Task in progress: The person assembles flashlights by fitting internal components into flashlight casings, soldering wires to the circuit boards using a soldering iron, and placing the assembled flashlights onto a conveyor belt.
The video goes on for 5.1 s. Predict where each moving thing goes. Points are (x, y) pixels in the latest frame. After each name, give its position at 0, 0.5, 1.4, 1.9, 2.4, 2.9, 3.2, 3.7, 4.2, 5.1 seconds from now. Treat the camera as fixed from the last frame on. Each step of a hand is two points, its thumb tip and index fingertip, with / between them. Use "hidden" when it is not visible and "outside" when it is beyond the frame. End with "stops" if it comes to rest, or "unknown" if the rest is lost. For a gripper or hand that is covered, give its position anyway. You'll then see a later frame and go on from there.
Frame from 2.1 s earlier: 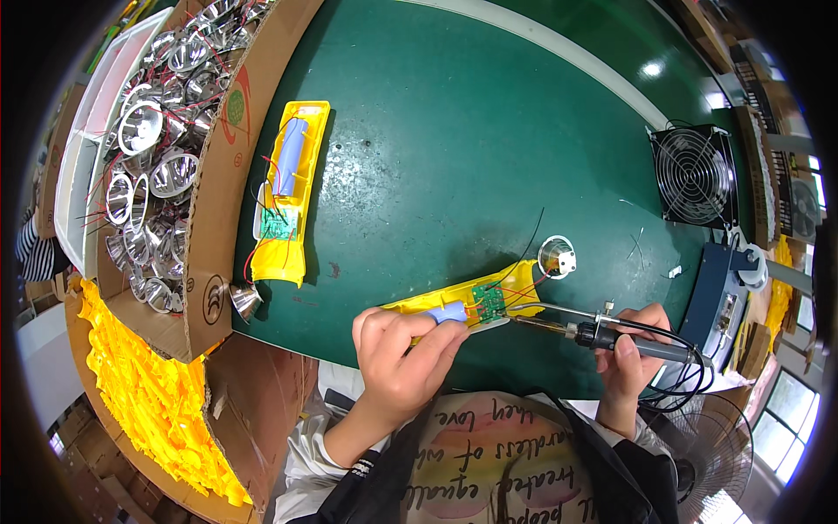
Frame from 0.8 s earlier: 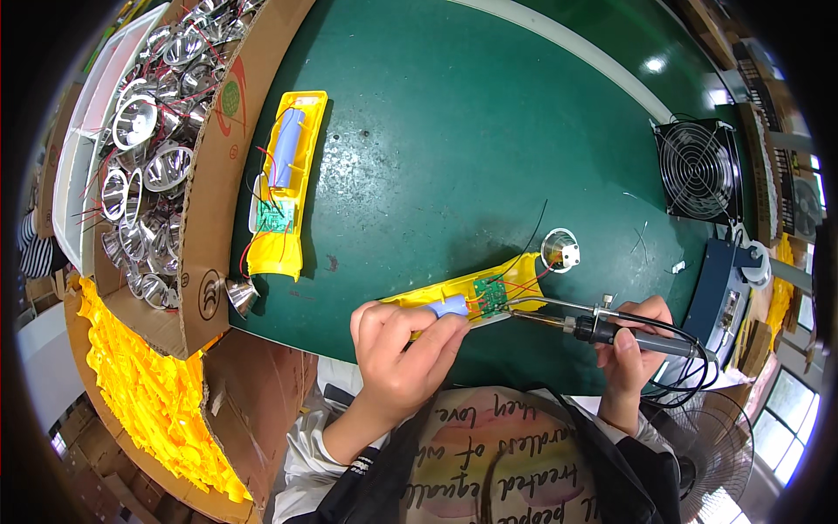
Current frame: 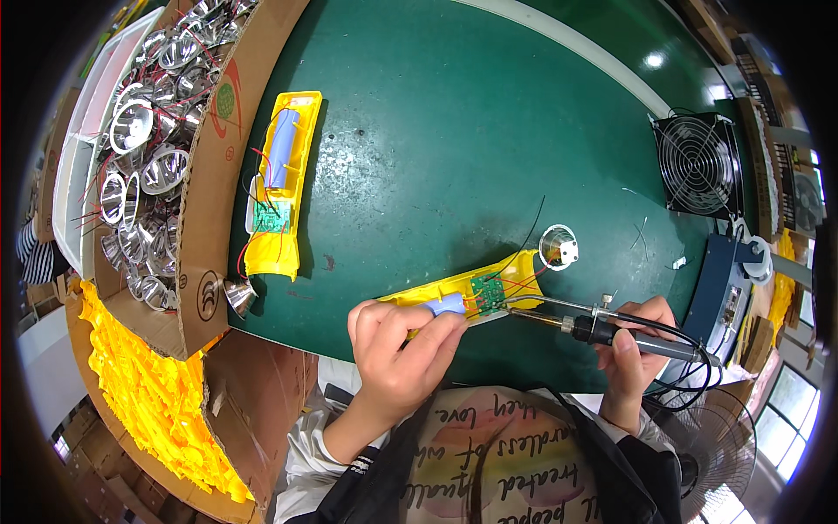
yellow flashlight casing with battery, circuit board and reflector: (465, 295) (463, 294) (459, 293) (459, 292) (459, 296) (449, 142) outside outside stops
yellow flashlight casing with battery, circuit board and reflector: (280, 186) (280, 186) (280, 186) (280, 186) (280, 186) (280, 186) (280, 186) (280, 186) (280, 186) (337, 206)
soldering iron with solder feed tube: (608, 334) (616, 337) (678, 258) (673, 255) (670, 256) (681, 268) (672, 266) (671, 265) (670, 258) (674, 256)
left hand: (451, 325)/(450, 321) (449, 326)/(448, 320) (440, 320)/(440, 320) (443, 318)/(441, 319) (435, 330)/(430, 302) (436, 182)/(421, 120) outside outside (124, 152)/(127, 140) (350, 243)/(306, 205)
right hand: (618, 332)/(628, 322) (632, 332)/(637, 324) (704, 266)/(695, 265) (692, 260)/(688, 259) (688, 260)/(686, 259) (695, 269)/(691, 274) (679, 264)/(679, 268) (684, 264)/(680, 264) (684, 259)/(681, 259) (687, 257)/(684, 257)

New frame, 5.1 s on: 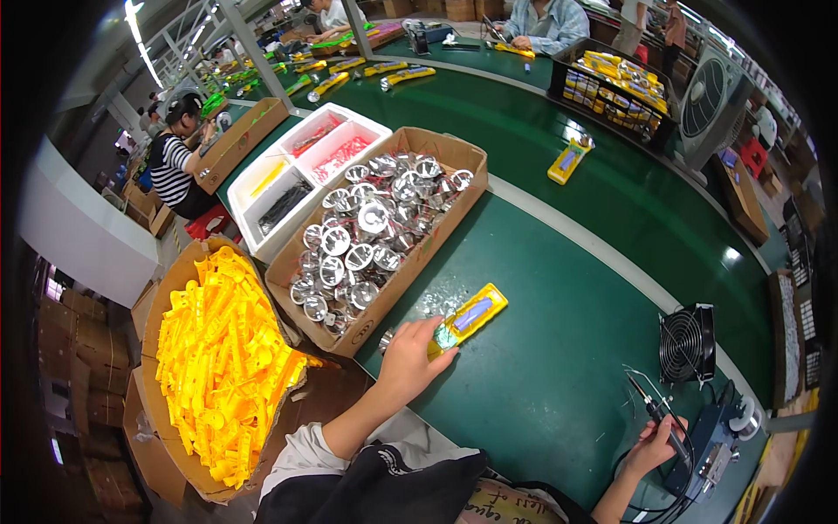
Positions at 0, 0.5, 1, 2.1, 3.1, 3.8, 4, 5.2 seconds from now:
yellow flashlight casing with battery, circuit board and reflector: (456, 326) (502, 383) (495, 395) (502, 393) stops
left hand: (451, 350)/(438, 318) (485, 397)/(492, 365) (485, 384)/(502, 376) (490, 413)/(481, 394) (500, 414)/(496, 387) (516, 416)/(488, 384) (515, 416)/(487, 382) (482, 388)/(487, 377)

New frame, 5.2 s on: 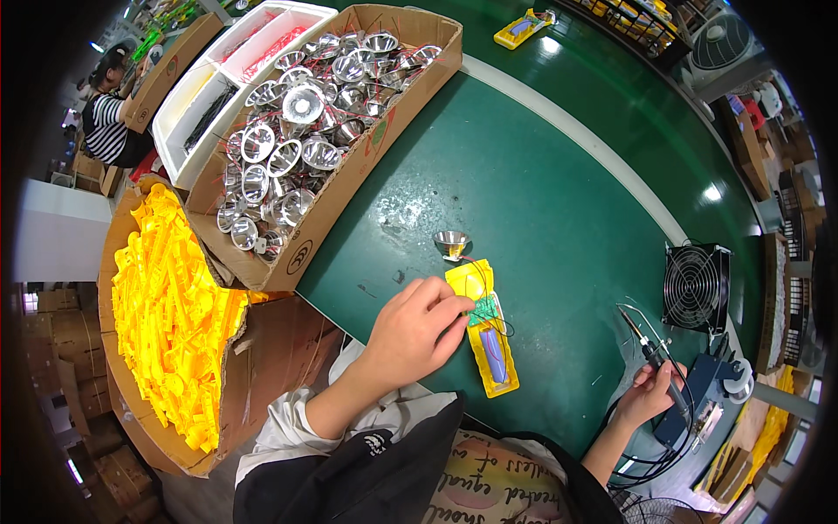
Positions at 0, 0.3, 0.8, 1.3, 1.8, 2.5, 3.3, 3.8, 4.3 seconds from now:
yellow flashlight casing with battery, circuit board and reflector: (486, 327) (485, 327) (485, 324) (485, 340) (460, 346) stops
soldering iron with solder feed tube: (656, 359) (655, 359) (654, 358) (663, 368) (660, 365) (611, 400) (565, 398) (564, 395) (572, 402)
left hand: (459, 320)/(465, 306) (465, 327)/(471, 313) (510, 363)/(477, 315) (453, 367)/(470, 324) (437, 378)/(454, 351) (450, 375)/(444, 366) (450, 374)/(453, 376) stops
right hand: (671, 362)/(664, 364) (670, 363)/(665, 364) (670, 362)/(665, 365) (678, 372)/(672, 371) (679, 370)/(671, 370) (628, 404)/(633, 392) (563, 399)/(580, 394) (562, 397)/(580, 391) (578, 403)/(596, 398)

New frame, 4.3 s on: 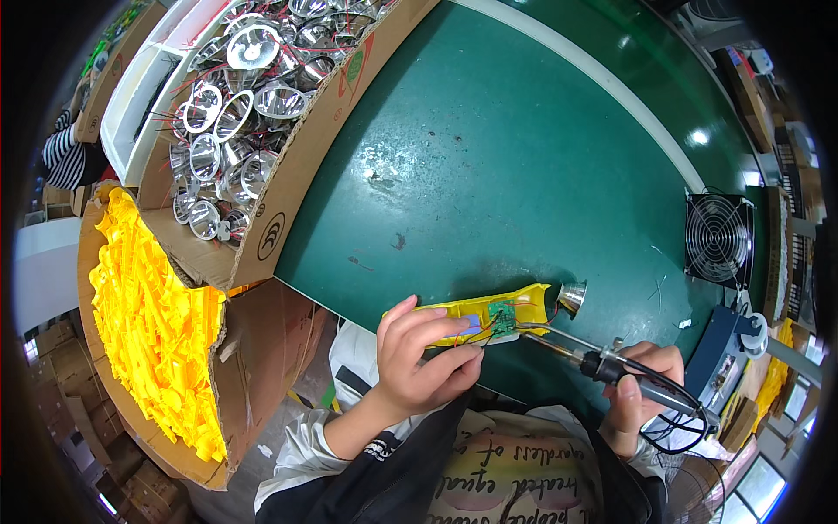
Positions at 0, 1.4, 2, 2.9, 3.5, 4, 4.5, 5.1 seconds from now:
soldering iron with solder feed tube: (614, 372) (645, 341) (649, 334) (655, 334) (654, 334) (656, 330) (652, 323) (651, 322)
left hand: (469, 348)/(472, 353) (438, 359)/(437, 353) (461, 350)/(448, 344) (484, 314)/(476, 307) (475, 314)/(476, 309) (472, 311)/(475, 305) (455, 351)/(450, 330) (446, 351)/(449, 342)
right hand: (622, 375)/(637, 366) (663, 345)/(662, 335) (667, 336)/(663, 331) (672, 336)/(668, 332) (670, 335)/(668, 333) (670, 332)/(670, 331) (666, 326)/(668, 324) (665, 322)/(666, 322)

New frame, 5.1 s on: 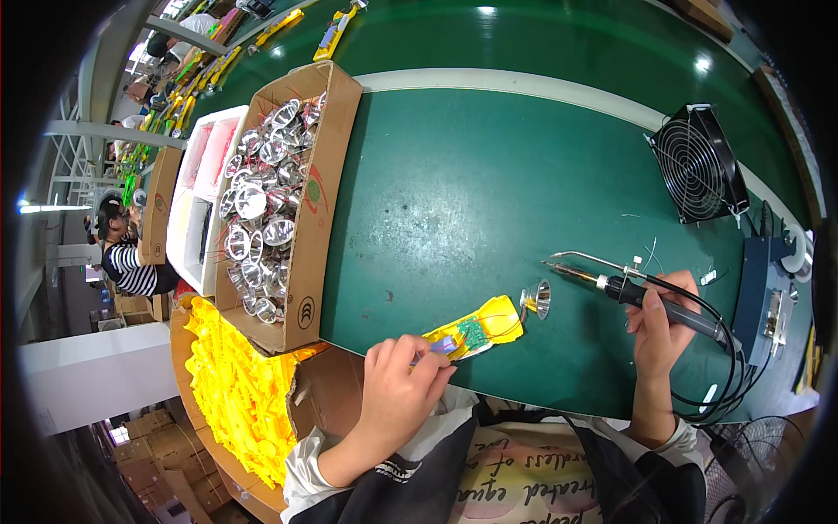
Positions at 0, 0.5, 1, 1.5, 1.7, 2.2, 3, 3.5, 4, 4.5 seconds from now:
left hand: (446, 371)/(439, 363) (432, 356)/(432, 353) (435, 354)/(433, 348) (423, 355)/(433, 348) (417, 352)/(429, 345) (431, 365)/(439, 361) (447, 368)/(453, 358) (441, 355)/(443, 349) (440, 353)/(444, 347) (449, 350)/(454, 348)

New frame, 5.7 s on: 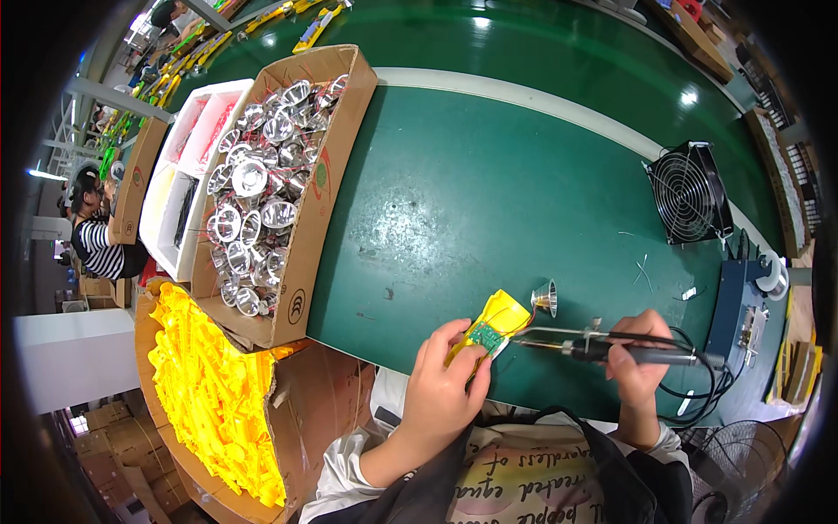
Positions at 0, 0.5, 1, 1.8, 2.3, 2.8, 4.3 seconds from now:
yellow flashlight casing with battery, circuit board and reflector: (481, 346) (480, 344) (478, 345) (474, 349) (478, 345) (467, 341) (466, 355)
soldering iron with solder feed tube: (606, 351) (590, 355) (593, 354) (635, 307) (635, 304) (633, 301) (635, 296)
left hand: (484, 362)/(479, 352) (483, 364)/(477, 356) (476, 365)/(469, 361) (348, 359)/(346, 357) (482, 374)/(485, 368) (453, 318)/(452, 321) (454, 352)/(465, 352)
right hand: (613, 344)/(624, 339) (580, 354)/(596, 350) (596, 354)/(612, 351) (655, 304)/(656, 303) (650, 296)/(653, 299) (648, 294)/(651, 297) (649, 289)/(652, 292)

